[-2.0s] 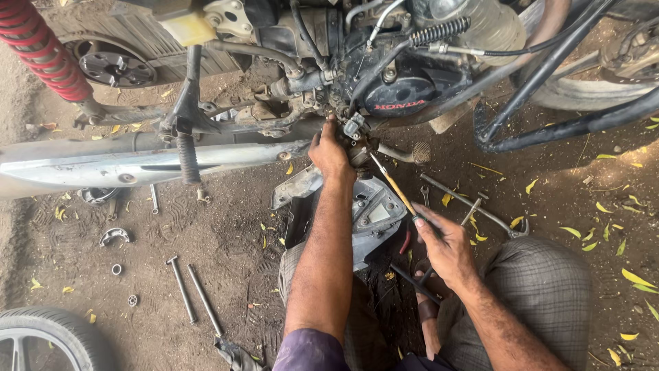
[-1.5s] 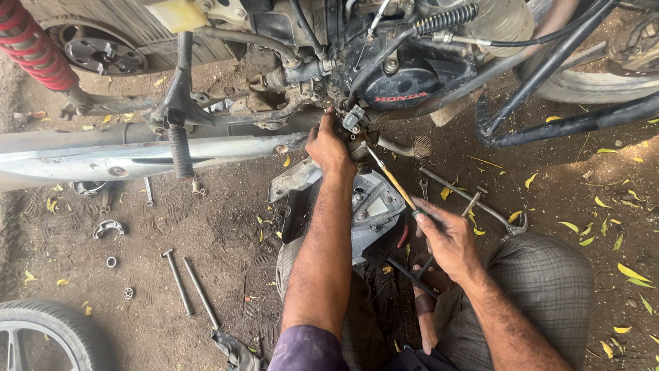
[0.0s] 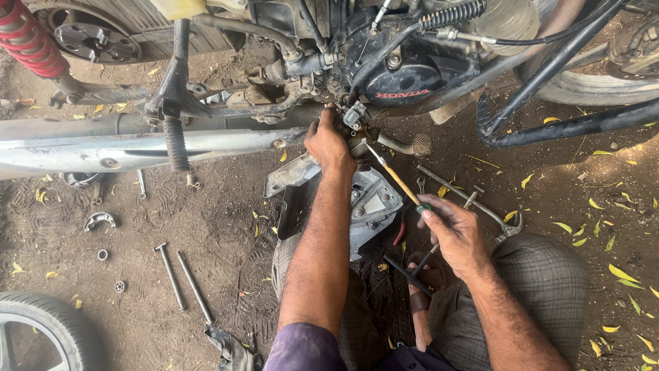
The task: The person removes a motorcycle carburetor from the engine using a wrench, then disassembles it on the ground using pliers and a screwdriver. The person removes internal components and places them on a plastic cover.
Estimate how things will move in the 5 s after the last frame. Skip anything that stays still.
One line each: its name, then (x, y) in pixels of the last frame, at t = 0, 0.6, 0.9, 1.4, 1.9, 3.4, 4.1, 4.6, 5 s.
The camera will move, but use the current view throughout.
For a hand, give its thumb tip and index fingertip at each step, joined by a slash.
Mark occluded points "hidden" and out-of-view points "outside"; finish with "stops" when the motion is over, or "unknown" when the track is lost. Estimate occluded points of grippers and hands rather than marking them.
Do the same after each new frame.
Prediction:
metal carburetor: (352, 124) (362, 120) (360, 134) (357, 132) (357, 108) (290, 186) (341, 227) (336, 246) (322, 231)
green-handled screwdriver with yellow shaft: (403, 188) (411, 186) (407, 197) (402, 196) (400, 158) (438, 203) (438, 203) (438, 203) (434, 189)
left hand: (329, 106)/(335, 113) (338, 106)/(328, 119) (337, 116)/(341, 120) (334, 119)/(342, 122) (331, 103)/(329, 114) (253, 174)/(272, 162) (332, 238)/(318, 187) (304, 223)/(334, 219) (294, 227)/(316, 212)
right hand: (424, 217)/(420, 200) (428, 211)/(419, 192) (429, 218)/(418, 200) (422, 223)/(414, 203) (423, 196)/(417, 172) outside (379, 269)/(372, 206) (353, 281)/(354, 223) (443, 181)/(445, 189)

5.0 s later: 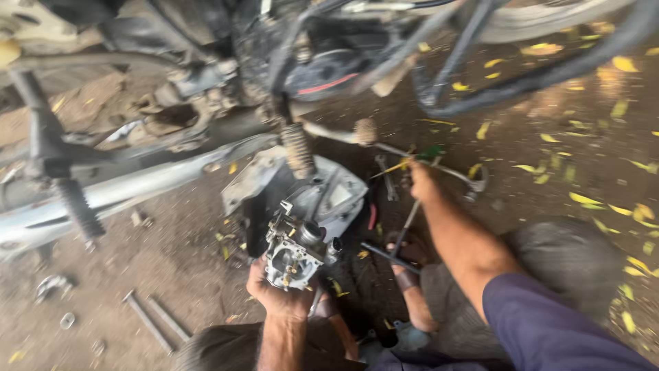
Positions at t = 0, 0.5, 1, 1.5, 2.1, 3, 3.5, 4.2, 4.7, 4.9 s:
metal carburetor: (297, 253) (315, 271) (314, 308) (263, 342) (279, 342) (306, 268) (274, 220) (289, 249) (271, 222) (232, 206)
green-handled screwdriver with yellow shaft: (406, 163) (413, 179) (341, 227) (352, 221) (362, 222) (396, 174) (383, 286) (340, 215) (321, 181) (345, 262)
left hand: (265, 257)/(286, 232) (289, 261)/(306, 227) (286, 299)/(307, 250) (216, 337)/(254, 265) (236, 336)/(267, 274) (269, 259)/(293, 229) (249, 239)/(254, 218) (256, 253)/(269, 223) (244, 227)/(263, 202) (217, 222)/(225, 199)
right hand: (412, 153)/(416, 160) (423, 169)/(433, 166) (353, 231)/(335, 209) (439, 211)/(428, 207) (444, 207)/(436, 204) (441, 164)/(421, 168) (380, 252)/(363, 266) (327, 253)/(318, 229) (318, 233)/(322, 195) (367, 301)/(351, 273)

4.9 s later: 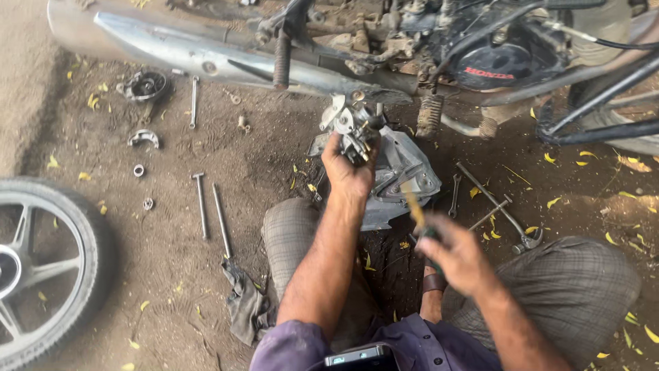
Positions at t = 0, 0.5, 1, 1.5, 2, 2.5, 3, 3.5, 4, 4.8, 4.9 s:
metal carburetor: (352, 128) (346, 135) (346, 133) (352, 134) (374, 140) (378, 145) (380, 146) (378, 145) (364, 144) (351, 146) (352, 146)
green-handled screwdriver with yellow shaft: (416, 210) (390, 221) (390, 221) (396, 222) (399, 224) (402, 226) (401, 226) (403, 220) (407, 214) (396, 217) (393, 213)
left hand: (337, 132)/(348, 122) (333, 137)/(348, 127) (331, 136)/(347, 124) (336, 136)/(350, 124) (360, 144)/(365, 136) (365, 148)/(371, 140) (365, 150)/(372, 141) (368, 149)/(364, 138) (356, 146)/(343, 143) (346, 151)/(332, 150) (347, 152)/(331, 152)
right hand: (425, 241)/(419, 218) (410, 251)/(399, 237) (413, 251)/(399, 237) (419, 248)/(406, 235) (413, 254)/(403, 231) (411, 255)/(405, 232) (408, 256)/(404, 232) (412, 250)/(412, 226) (419, 242)/(428, 228) (385, 217)/(384, 215) (385, 212)/(385, 217)

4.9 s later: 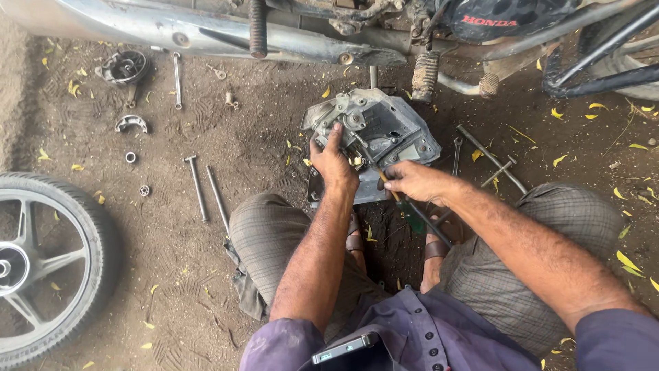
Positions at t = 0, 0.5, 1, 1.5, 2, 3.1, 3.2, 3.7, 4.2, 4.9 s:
metal carburetor: (343, 118) (342, 122) (342, 122) (339, 122) (341, 123) (366, 124) (370, 117) (377, 110) (348, 92) (340, 104)
green-handled screwdriver with yellow shaft: (390, 187) (378, 160) (379, 155) (381, 151) (380, 148) (412, 136) (417, 131) (417, 124) (380, 183) (385, 193)
left hand: (338, 126)/(322, 126) (331, 129)/(324, 129) (327, 127)/(317, 135) (325, 127)/(315, 135) (328, 125)/(323, 123) (345, 122)/(366, 114) (347, 121)/(353, 111) (371, 114)/(375, 107) (322, 102)/(340, 93) (306, 112)/(341, 93)
right hand: (382, 185)/(383, 191) (364, 151)/(361, 158) (361, 153)/(363, 157) (364, 152)/(366, 157) (361, 160)/(361, 153) (392, 129)/(386, 125) (395, 125)/(392, 122) (387, 126)/(392, 105) (397, 222)/(397, 201) (405, 211)/(383, 204)

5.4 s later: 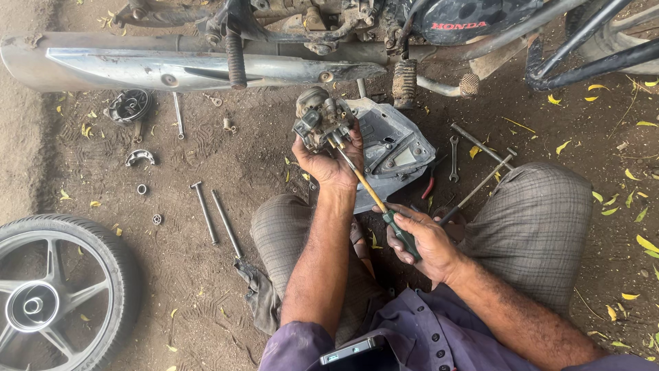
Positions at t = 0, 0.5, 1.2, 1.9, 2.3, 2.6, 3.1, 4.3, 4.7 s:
green-handled screwdriver with yellow shaft: (377, 201) (378, 200) (383, 199) (383, 193) (382, 190) (380, 191) (379, 190) (391, 191) (388, 178)
left hand: (296, 133)/(324, 108) (300, 134)/(326, 109) (302, 135)/(334, 104) (308, 133)/(343, 107) (308, 134)/(333, 111) (306, 134)/(330, 111) (303, 133)/(329, 110) (329, 123)/(335, 115) (329, 124)/(325, 121)
right hand: (398, 216)/(376, 211) (401, 213)/(376, 211) (400, 215)/(383, 198) (394, 219)/(388, 195) (398, 209)/(385, 191) (397, 210)/(385, 191) (397, 208)/(383, 191) (410, 195)/(397, 207) (404, 199)/(407, 188)

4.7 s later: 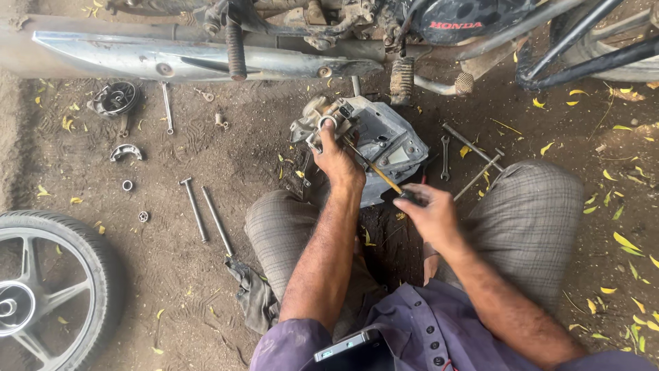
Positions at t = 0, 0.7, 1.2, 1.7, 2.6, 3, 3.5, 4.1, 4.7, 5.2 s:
metal carburetor: (324, 123) (324, 124) (327, 124) (325, 124) (327, 125) (329, 126) (328, 125) (334, 126) (355, 119) (320, 124)
green-handled screwdriver with yellow shaft: (385, 177) (385, 185) (386, 182) (383, 186) (386, 186) (385, 188) (385, 187) (391, 178) (397, 140) (375, 190)
left hand: (328, 123)/(323, 120) (325, 124)/(327, 122) (331, 122)/(328, 120) (329, 123)/(323, 123) (337, 124)/(322, 127) (336, 123)/(327, 123) (336, 123)/(326, 124) (342, 122)/(325, 128) (341, 140)/(357, 123) (291, 139)/(329, 111)
right hand: (401, 198)/(403, 188) (401, 201)/(399, 202) (399, 205)/(406, 196) (394, 209)/(394, 199) (392, 209)/(397, 194) (391, 211)/(391, 198) (396, 208)/(395, 195) (395, 197)/(402, 191) (384, 151)/(381, 160) (377, 194)/(367, 197)

